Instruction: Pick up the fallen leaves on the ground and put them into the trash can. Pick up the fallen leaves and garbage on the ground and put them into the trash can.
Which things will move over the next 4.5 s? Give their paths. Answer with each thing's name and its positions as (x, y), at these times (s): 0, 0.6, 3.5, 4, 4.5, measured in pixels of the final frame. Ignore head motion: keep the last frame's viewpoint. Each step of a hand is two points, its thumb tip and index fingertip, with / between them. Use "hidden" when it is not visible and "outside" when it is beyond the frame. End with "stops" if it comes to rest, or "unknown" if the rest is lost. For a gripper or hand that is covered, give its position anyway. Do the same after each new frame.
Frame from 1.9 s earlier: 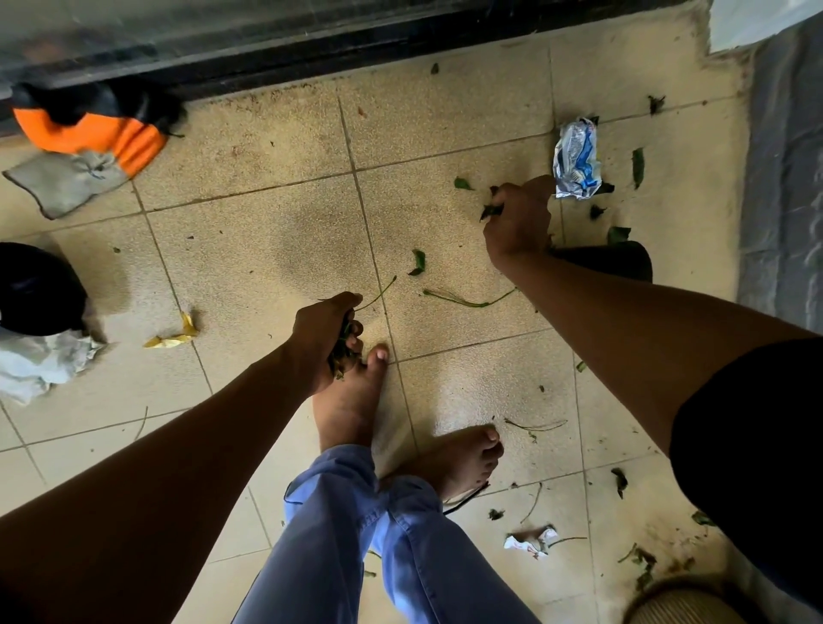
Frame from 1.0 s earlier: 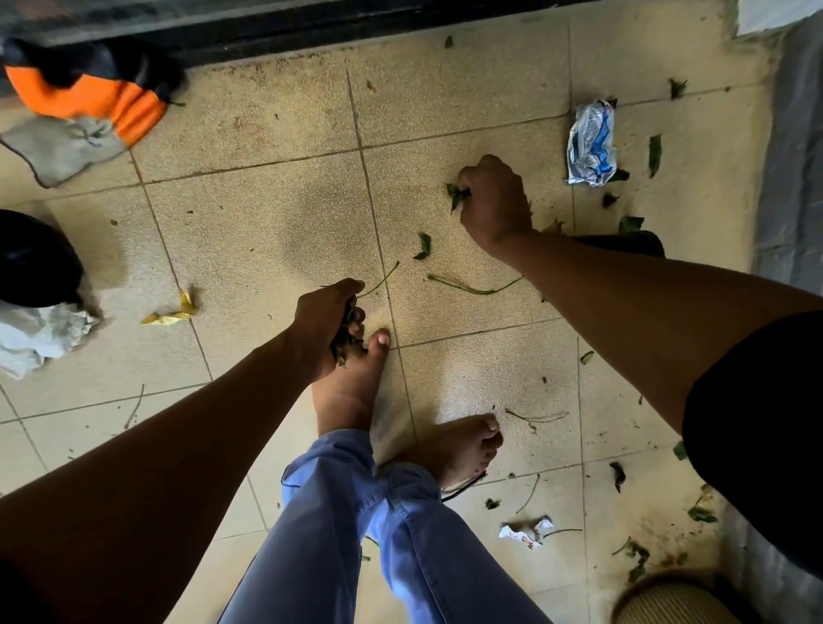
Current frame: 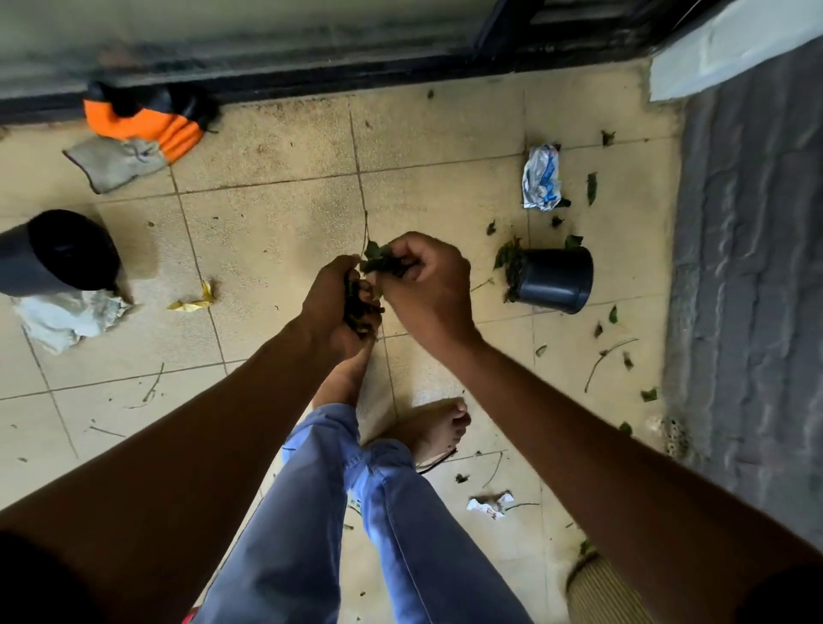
bunch of green leaves: (359, 302) (141, 232) hidden outside outside

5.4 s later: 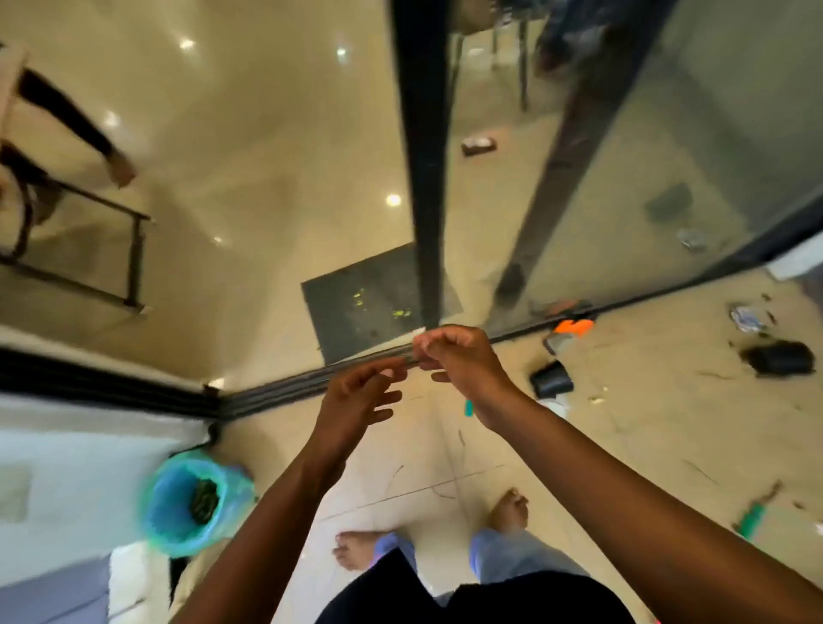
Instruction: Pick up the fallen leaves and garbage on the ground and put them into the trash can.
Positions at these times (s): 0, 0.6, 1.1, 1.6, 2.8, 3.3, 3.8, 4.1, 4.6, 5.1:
black plastic pot: (779, 359) (779, 359) (779, 359) (779, 359) (789, 354) (806, 335) outside stops
crumpled silver and blue wrapper: (747, 319) (747, 319) (747, 319) (747, 319) (747, 319) (747, 319) (747, 319) (747, 319) (737, 315) (708, 305)
left hand: (384, 370)/(401, 364) (766, 338)/(795, 346) outside outside (792, 340)/(787, 344) (783, 342)/(780, 345) (770, 343)/(768, 348) (755, 341)/(752, 345) (731, 341)/(733, 345) (727, 345)/(736, 346)
right hand: (421, 339)/(413, 346) (815, 354)/(800, 351) outside outside (819, 352)/outside outside (822, 341)/outside (799, 336)/(801, 331) (747, 323)/(744, 323) (724, 319)/(719, 313)

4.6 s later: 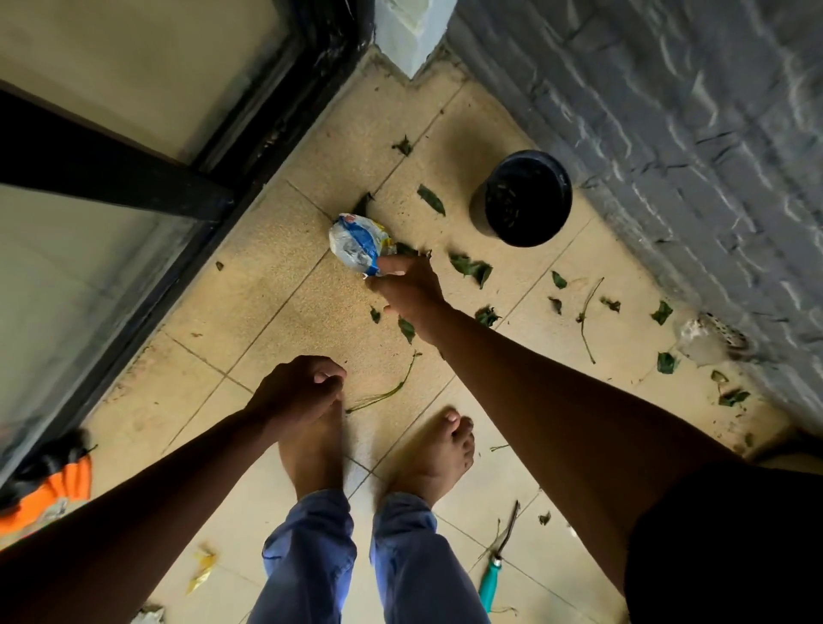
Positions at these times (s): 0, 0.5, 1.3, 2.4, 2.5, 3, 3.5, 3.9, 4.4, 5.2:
crumpled silver and blue wrapper: (360, 243) (282, 264) stops
bunch of leaves and stems: hidden (359, 206) (392, 264) (408, 195) (403, 174) (386, 211) (470, 292) (476, 301) (369, 412) hidden
left hand: (336, 379)/(348, 377) (333, 391)/(344, 396) (318, 424)/(331, 413) (315, 385)/(329, 384) (313, 381)/(327, 379) (318, 380)/(330, 380) (347, 379)/(359, 378) (354, 380)/(366, 382) (374, 361)/(397, 370) (373, 392)/(375, 422)
right hand: (367, 282)/(376, 263) (307, 314)/(299, 294) (416, 296)/(397, 270) (422, 192)/(416, 179) (417, 164)/(411, 138) (390, 209)/(391, 204) (481, 293)/(482, 277) (489, 298)/(480, 293) (372, 395)/(364, 397) (466, 342)/(482, 317)

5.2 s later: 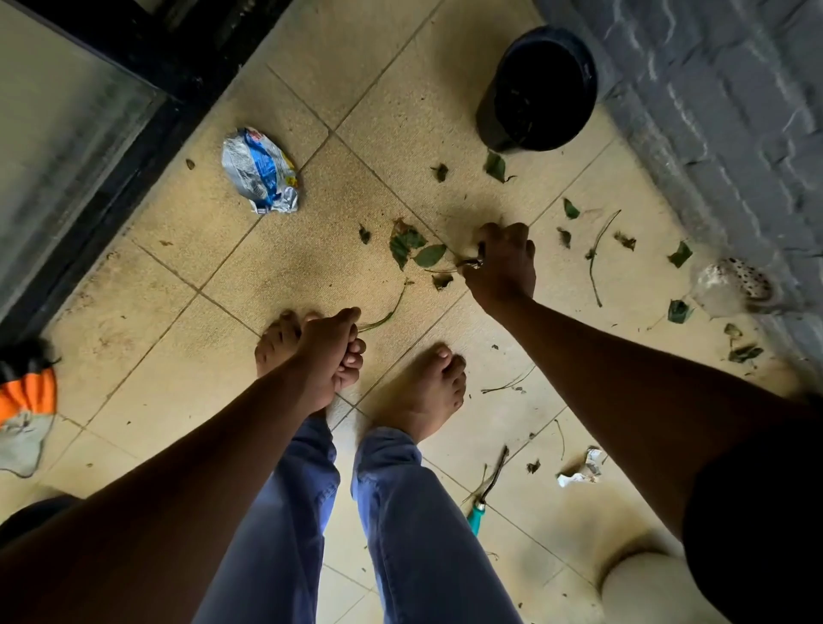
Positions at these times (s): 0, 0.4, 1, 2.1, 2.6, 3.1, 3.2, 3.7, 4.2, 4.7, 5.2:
oval green leaf: (430, 256) (430, 256) (430, 256) (430, 256) (421, 239) (435, 236) (433, 238) (440, 233) (446, 232) hidden hidden
left hand: (356, 310)/(354, 337) (349, 313)/(349, 338) (354, 302)/(355, 330) (356, 271)/(353, 286) (338, 280)/(327, 293) (344, 293)/(329, 312) (346, 290)/(333, 308) (351, 297)/(336, 315) (346, 294)/(328, 310) (355, 295)/(340, 312) (348, 291)/(330, 308)
right hand: (463, 271)/(482, 243) (499, 249)/(492, 242) (507, 195)/(498, 178) (359, 331)/(349, 293) (433, 255)/(424, 230) (454, 256)/(449, 237) (451, 258)/(440, 228) (462, 249)/(452, 232) (461, 236)/(448, 223) (464, 226)/(460, 223) (449, 191)/(441, 184)

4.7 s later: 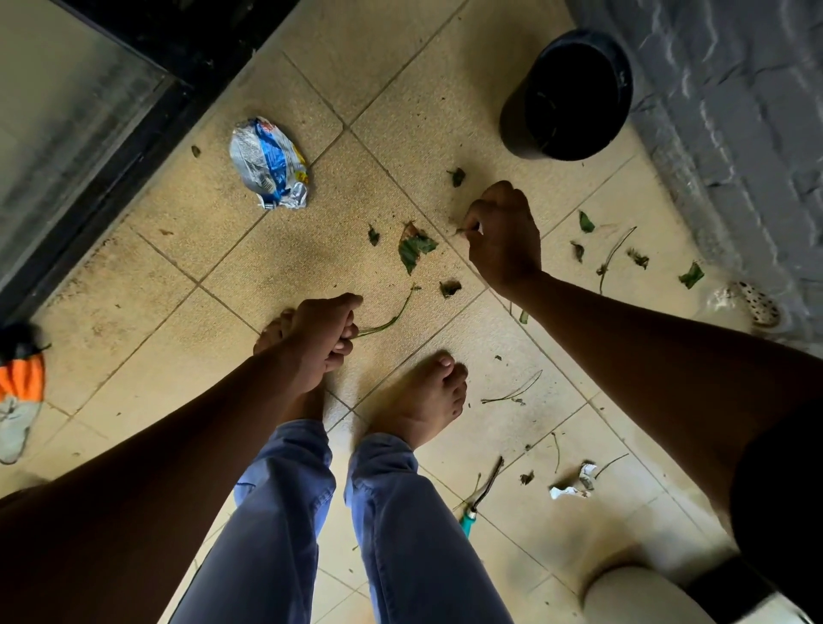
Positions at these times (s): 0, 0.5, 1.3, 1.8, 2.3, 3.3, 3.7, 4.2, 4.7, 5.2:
bunch of leaves and stems: hidden hidden hidden hidden (331, 327) (275, 337) (254, 341) (259, 335) (278, 333) (281, 378)
green and brown leaf: (409, 251) (409, 251) (409, 251) (409, 251) (409, 251) (409, 251) (405, 248) (368, 243) (290, 293) hidden
left hand: (362, 301)/(346, 319) (355, 296)/(336, 314) (355, 308)/(339, 328) (337, 304)/(320, 326) (341, 294)/(332, 319) (303, 289)/(328, 318) (273, 289)/(254, 325) (277, 291)/(258, 325) (292, 287)/(285, 320) (292, 321)/(295, 345)
right hand: (477, 235)/(473, 232) (463, 197)/(456, 189) (455, 291)/(447, 285) (435, 258)/(431, 235) (351, 329)/(355, 318) (306, 379)/(300, 364) (417, 262)/(409, 231) (377, 254)/(368, 234) (290, 305)/(302, 283) (280, 381)/(277, 347)

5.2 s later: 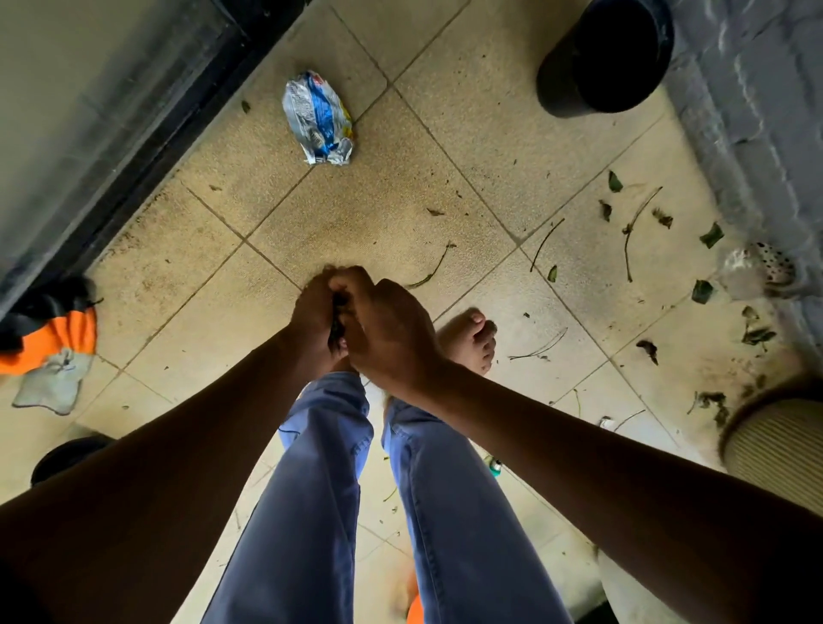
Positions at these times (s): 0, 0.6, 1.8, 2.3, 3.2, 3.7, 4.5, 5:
bunch of leaves and stems: (338, 319) hidden (401, 304) (390, 285) (400, 286) (407, 307) (494, 342) (463, 328)
long green stem: (427, 277) (400, 291) (401, 254) (408, 240) (401, 297) (409, 318) (525, 298) (480, 330)
left hand: (341, 270)/(347, 292) (337, 268)/(328, 299) (408, 231)/(416, 279) (418, 226)/(398, 275) (421, 235)/(419, 280) (428, 257)/(423, 301) (531, 288)/(507, 327) (512, 286)/(490, 314)
right hand: (345, 317)/(340, 286) (410, 291)/(407, 264) (430, 336)/(417, 324) (453, 304)/(451, 283) (460, 312)/(461, 301) (453, 314)/(449, 309) (500, 353)/(485, 356) (566, 349)/(558, 346)

